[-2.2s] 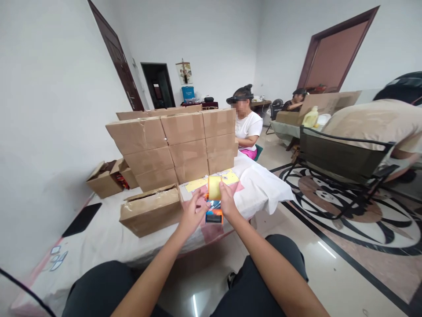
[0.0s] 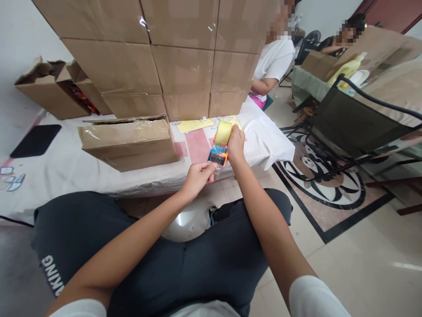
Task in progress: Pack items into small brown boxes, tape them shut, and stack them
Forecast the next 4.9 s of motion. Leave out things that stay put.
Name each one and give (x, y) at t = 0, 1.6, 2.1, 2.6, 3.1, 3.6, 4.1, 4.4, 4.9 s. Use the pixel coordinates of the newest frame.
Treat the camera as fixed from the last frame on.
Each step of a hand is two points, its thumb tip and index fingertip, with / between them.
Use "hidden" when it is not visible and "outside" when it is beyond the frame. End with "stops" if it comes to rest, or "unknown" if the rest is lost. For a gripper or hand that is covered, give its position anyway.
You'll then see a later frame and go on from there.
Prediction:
orange and blue tape dispenser: hidden (222, 151) (225, 150) (231, 134) (219, 143) (220, 137) stops
strip of clear tape: hidden hidden hidden (222, 170) (196, 149) (163, 124) (111, 124) (116, 128) (131, 129)
left hand: (218, 164)/(217, 173) (223, 169)/(221, 175) (228, 169)/(227, 176) (222, 174)/(222, 170) (201, 155)/(196, 139) (154, 139)/(151, 127) (127, 148)/(108, 116) (123, 151)/(126, 132) (122, 151)/(128, 134)

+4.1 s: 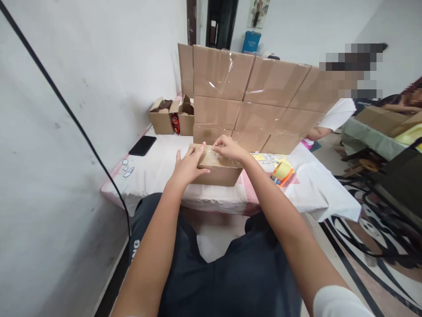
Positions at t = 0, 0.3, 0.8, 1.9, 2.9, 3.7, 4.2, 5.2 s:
small brown cardboard box: (216, 166) (214, 165) (213, 162) (216, 156) (217, 156) (218, 154) (217, 156) (220, 158)
strip of clear tape: (210, 151) (208, 154) (217, 156) hidden hidden hidden hidden hidden
left hand: (209, 169)/(206, 144) (205, 170)/(211, 157) (207, 171)/(214, 159) (212, 167)/(218, 158) (211, 168)/(220, 156) (212, 168)/(220, 154) (210, 169)/(217, 156) (210, 171)/(215, 159)

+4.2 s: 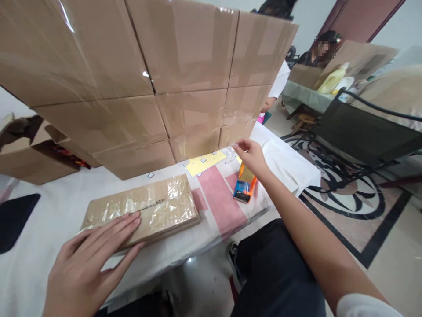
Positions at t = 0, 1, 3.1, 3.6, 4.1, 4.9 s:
small brown cardboard box: (140, 212) (150, 207) (291, 143) (266, 127) stops
small brown cardboard box: (34, 151) (34, 151) (34, 151) (34, 151) (26, 162) (5, 189)
red snack bag: (71, 158) (71, 158) (71, 158) (71, 158) (61, 150) (120, 198)
left hand: (136, 240)/(138, 216) (141, 237)/(140, 216) (187, 227)/(193, 223) (159, 232)/(166, 235) unknown
right hand: (232, 147)/(232, 149) (201, 217)/(188, 198) (290, 153)/(327, 147) (254, 135)/(261, 137) (48, 171)/(56, 159) (105, 187)/(115, 188)

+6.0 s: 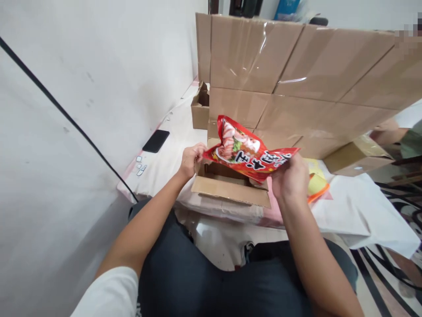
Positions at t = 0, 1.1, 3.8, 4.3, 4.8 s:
orange and blue tape dispenser: (317, 186) (317, 186) (317, 186) (317, 186) (324, 195)
small brown cardboard box: (232, 183) (222, 173) (243, 174) (239, 175) (238, 179)
red snack bag: (247, 153) (239, 160) hidden hidden hidden
left hand: (199, 147)/(199, 164) (199, 162)/(199, 166) unknown

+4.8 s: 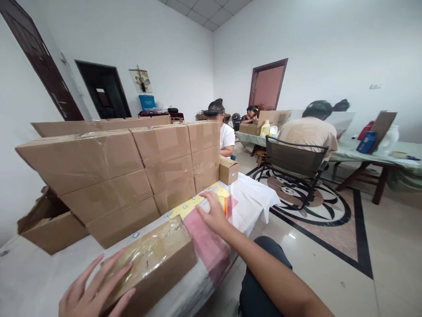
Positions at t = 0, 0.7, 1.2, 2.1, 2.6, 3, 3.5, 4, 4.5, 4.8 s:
orange and blue tape dispenser: (224, 207) (217, 218) (229, 219) (225, 223) (221, 225) (222, 220) (225, 222) (228, 223) (228, 234) (249, 222)
small brown cardboard box: (152, 264) (161, 257) (165, 254) (158, 256) stops
left hand: (124, 292)/(132, 267) (158, 265)/(157, 256) (162, 265)/(161, 251) (196, 258)/(192, 247) (227, 240)/(232, 246) (232, 254)/(236, 260) (235, 256)/(238, 263) (233, 258)/(236, 267) (239, 274)/(238, 281) (226, 270)/(231, 275)
right hand: (197, 206)/(198, 197) (215, 214)/(216, 213) (229, 214)/(226, 211) (227, 215)/(223, 211) (227, 216)/(228, 228) (231, 199)/(225, 207) (229, 202)/(225, 208) (227, 207)/(228, 212) (228, 211)/(230, 218) (256, 194)/(251, 206)

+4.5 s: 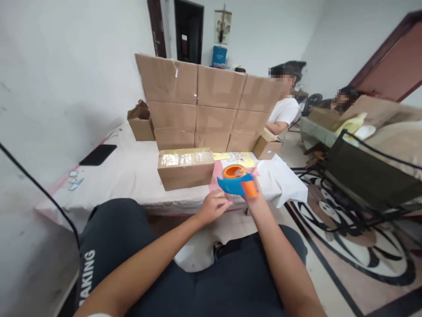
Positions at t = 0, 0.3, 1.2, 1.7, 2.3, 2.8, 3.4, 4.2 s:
orange and blue tape dispenser: (237, 180) (258, 178) (235, 182) (234, 173) (228, 170) (220, 165) stops
strip of clear tape: hidden hidden hidden (208, 172) (200, 161) (178, 151) (181, 157) (185, 158)
left hand: (231, 206)/(228, 212) (223, 198)/(225, 205) (209, 171)/(210, 161) (205, 171)/(202, 155) (196, 172)/(194, 158) (173, 163)/(172, 142) (182, 168)/(189, 164) (184, 172)/(190, 166)
right hand: (247, 162)/(245, 170) (281, 154)/(269, 163) (255, 158)/(242, 167) (239, 160)/(243, 163) (203, 154)/(205, 157) (179, 148)/(185, 146) (183, 153)/(185, 152) (188, 155)/(192, 156)

